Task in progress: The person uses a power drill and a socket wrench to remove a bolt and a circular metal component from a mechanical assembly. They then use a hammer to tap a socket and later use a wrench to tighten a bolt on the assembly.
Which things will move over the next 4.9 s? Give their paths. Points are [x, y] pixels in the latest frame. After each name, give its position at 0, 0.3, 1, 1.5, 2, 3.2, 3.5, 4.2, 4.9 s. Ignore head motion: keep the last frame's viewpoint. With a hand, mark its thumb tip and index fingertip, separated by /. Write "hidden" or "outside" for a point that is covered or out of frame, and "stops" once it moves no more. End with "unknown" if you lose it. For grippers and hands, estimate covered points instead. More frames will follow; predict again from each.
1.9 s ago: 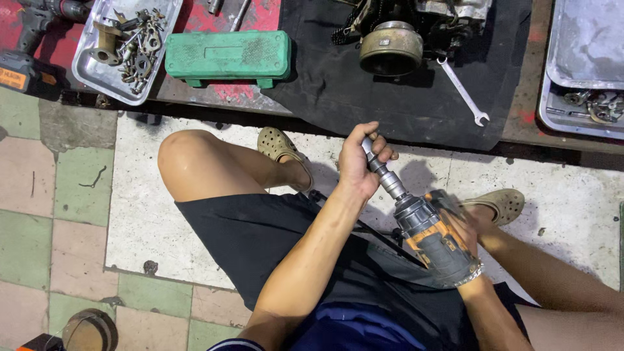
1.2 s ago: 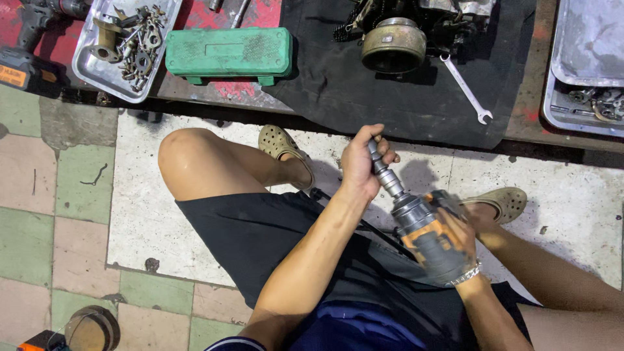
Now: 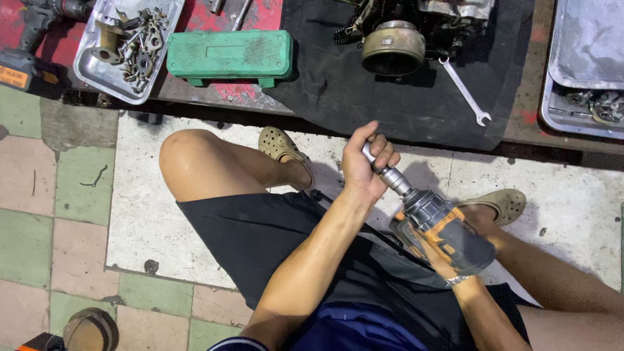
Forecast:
orange and black impact wrench: [446, 231] [437, 232] [443, 229] [444, 228] [446, 226] [443, 219] [439, 225] [441, 222] [422, 218]
dark puller tool with silver socket: [384, 170] [380, 169] [377, 165] [374, 164] [374, 162] [370, 158] [370, 161] [374, 159] [365, 161]
left hand: [373, 123]/[366, 141] [368, 122]/[362, 139] [358, 117]/[355, 128] [351, 114]/[347, 131] [347, 112]/[346, 126] [338, 112]/[347, 123] [344, 115]/[350, 125] [350, 116]/[355, 127] [347, 116]/[349, 125]
right hand: [414, 230]/[425, 208] [423, 224]/[435, 203] [422, 227]/[434, 205] [429, 222]/[445, 201] [436, 215]/[453, 196] [431, 218]/[445, 197] [423, 228]/[434, 206] [426, 222]/[438, 205] [408, 229]/[413, 214]

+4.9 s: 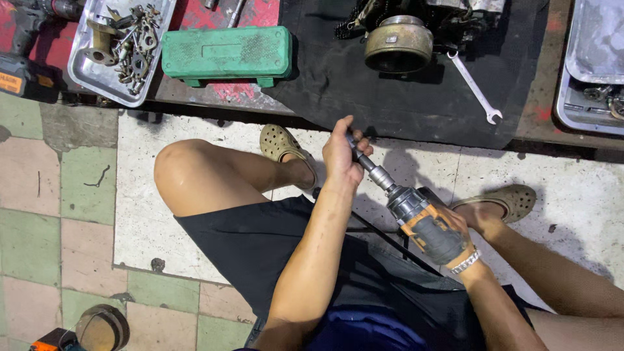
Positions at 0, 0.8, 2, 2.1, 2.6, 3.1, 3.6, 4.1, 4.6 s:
orange and black impact wrench: [426, 224] [427, 208] [420, 194] stops
dark puller tool with silver socket: [367, 163] [309, 109] [427, 190] [428, 202] [443, 254] [435, 253] [433, 253] [432, 254] [424, 241]
left hand: [348, 117]/[349, 127] [333, 98]/[317, 94] [411, 176]/[421, 164] [423, 204]/[421, 177] [471, 308]/[451, 239] [463, 305]/[443, 236] [460, 303]/[442, 237] [459, 303]/[441, 237] [447, 281]/[434, 231]
right hand: [411, 232]/[417, 217] [411, 215]/[413, 199] [472, 202]/[442, 225] [483, 210]/[452, 240] [478, 215]/[441, 237] [469, 215]/[435, 241] [466, 215]/[432, 237] [464, 215]/[432, 238] [462, 214]/[446, 248]

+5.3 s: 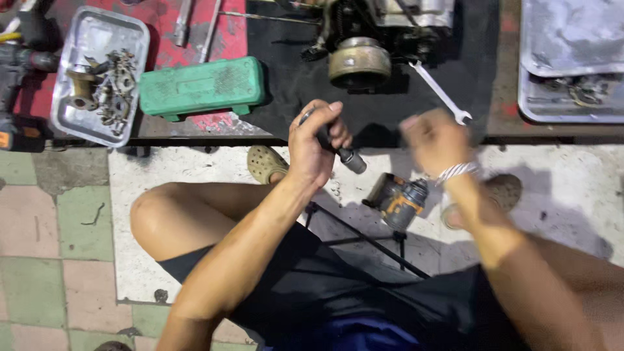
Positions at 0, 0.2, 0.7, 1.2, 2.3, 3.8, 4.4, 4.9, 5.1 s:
dark puller tool with silver socket: [334, 144] [321, 123] [302, 113] [286, 114] [285, 104] [275, 100] [276, 95] [269, 87] [255, 80]
silver combination wrench: [440, 92] [438, 83] [408, 136] [315, 97] [291, 102] hidden [284, 91] [301, 92] [299, 88]
left hand: [333, 106]/[327, 120] [321, 95]/[317, 105] [323, 103]/[305, 113] [283, 116]/[281, 118] [269, 92]/[271, 99] [265, 85]/[265, 95] [264, 85]/[265, 91] [249, 77]/[253, 80] [245, 78]/[247, 80]
right hand: [414, 121]/[420, 123] [447, 104]/[460, 89] [406, 162]/[403, 170] [321, 133]/[328, 141] [313, 130]/[321, 138] [315, 116]/[320, 121] [306, 127]/[315, 140] [326, 136]/[331, 152] [339, 125]/[329, 144]

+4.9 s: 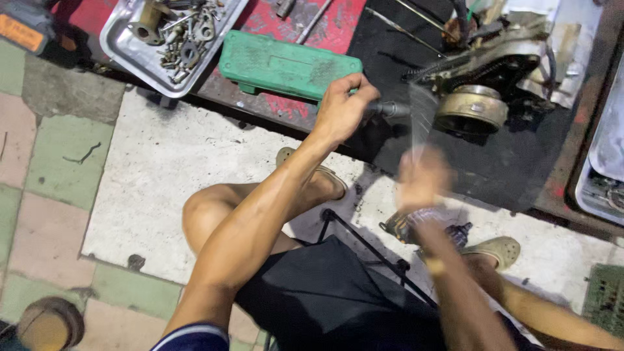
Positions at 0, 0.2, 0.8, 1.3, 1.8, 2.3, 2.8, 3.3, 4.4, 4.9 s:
dark puller tool with silver socket: [382, 107] [367, 93] [402, 123] [384, 143] [397, 129] [412, 181] [425, 209] [416, 207] [415, 206] [416, 194]
silver combination wrench: [420, 127] [430, 126] [432, 146] [458, 190] [422, 128] [407, 127] stops
left hand: [370, 90]/[366, 92] [361, 88]/[356, 89] [389, 127]/[393, 117] [385, 118]/[376, 113] [385, 129]/[383, 122] [414, 189]/[416, 175] [429, 217]/[432, 206] [421, 214]/[425, 206] [419, 204]/[420, 202] [411, 159]/[408, 169]
right hand: [405, 171]/[401, 186] [427, 167]/[412, 181] [416, 177]/[401, 189] [420, 180]/[405, 189] [417, 146]/[424, 147] [410, 192]/[424, 184] [423, 209]/[438, 196] [411, 205]/[425, 197] [405, 203]/[421, 196] [402, 205]/[416, 195]

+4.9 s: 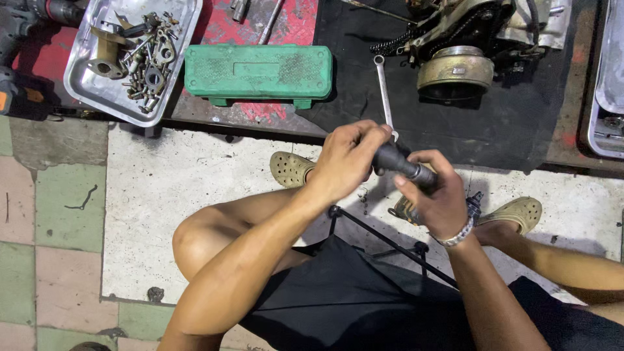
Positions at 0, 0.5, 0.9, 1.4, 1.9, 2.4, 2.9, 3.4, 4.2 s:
dark puller tool with silver socket: [402, 166] [281, 44] [267, 8] stops
left hand: [387, 130]/[389, 142] [282, 47]/[270, 51] [264, 31]/[240, 9] [433, 102]/[435, 104] [422, 84]/[438, 87] [427, 81]/[432, 81] [426, 80]/[434, 84] stops
right hand: [395, 180]/[407, 166] [393, 167]/[390, 159] [433, 161]/[432, 154] [480, 75]/[457, 82] [470, 72]/[457, 87] [473, 73]/[460, 92] [469, 72]/[451, 86] [472, 71]/[455, 90] [469, 72]/[454, 95]

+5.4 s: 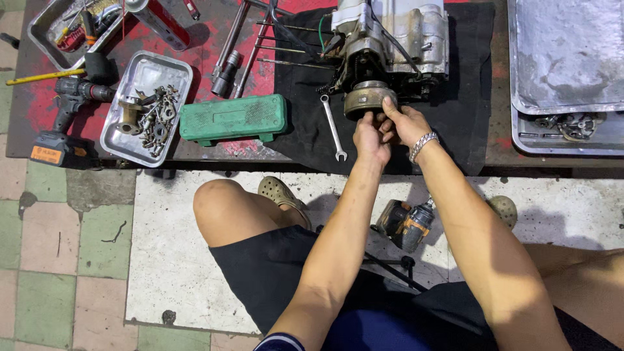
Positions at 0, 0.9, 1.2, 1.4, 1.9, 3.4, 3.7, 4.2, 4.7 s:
round metal flywheel rotor: [370, 100] [370, 99] [370, 101] [366, 102] [369, 129] [389, 152] [389, 145] [395, 152] [408, 146]
left hand: [367, 113]/[374, 115] [367, 109]/[375, 112] [335, 122]/[353, 125] [325, 98]/[341, 100] [332, 119]/[350, 124] [354, 128]/[362, 143] [353, 128]/[362, 142] [355, 132]/[361, 143] [360, 122]/[356, 119]
right hand: [385, 97]/[385, 117] [385, 98]/[386, 116] [385, 95]/[390, 102] [371, 92]/[381, 95] [380, 118]/[382, 125] [388, 169]/[396, 150] [390, 160]/[398, 152] [398, 167]/[400, 153] [411, 160]/[417, 159]

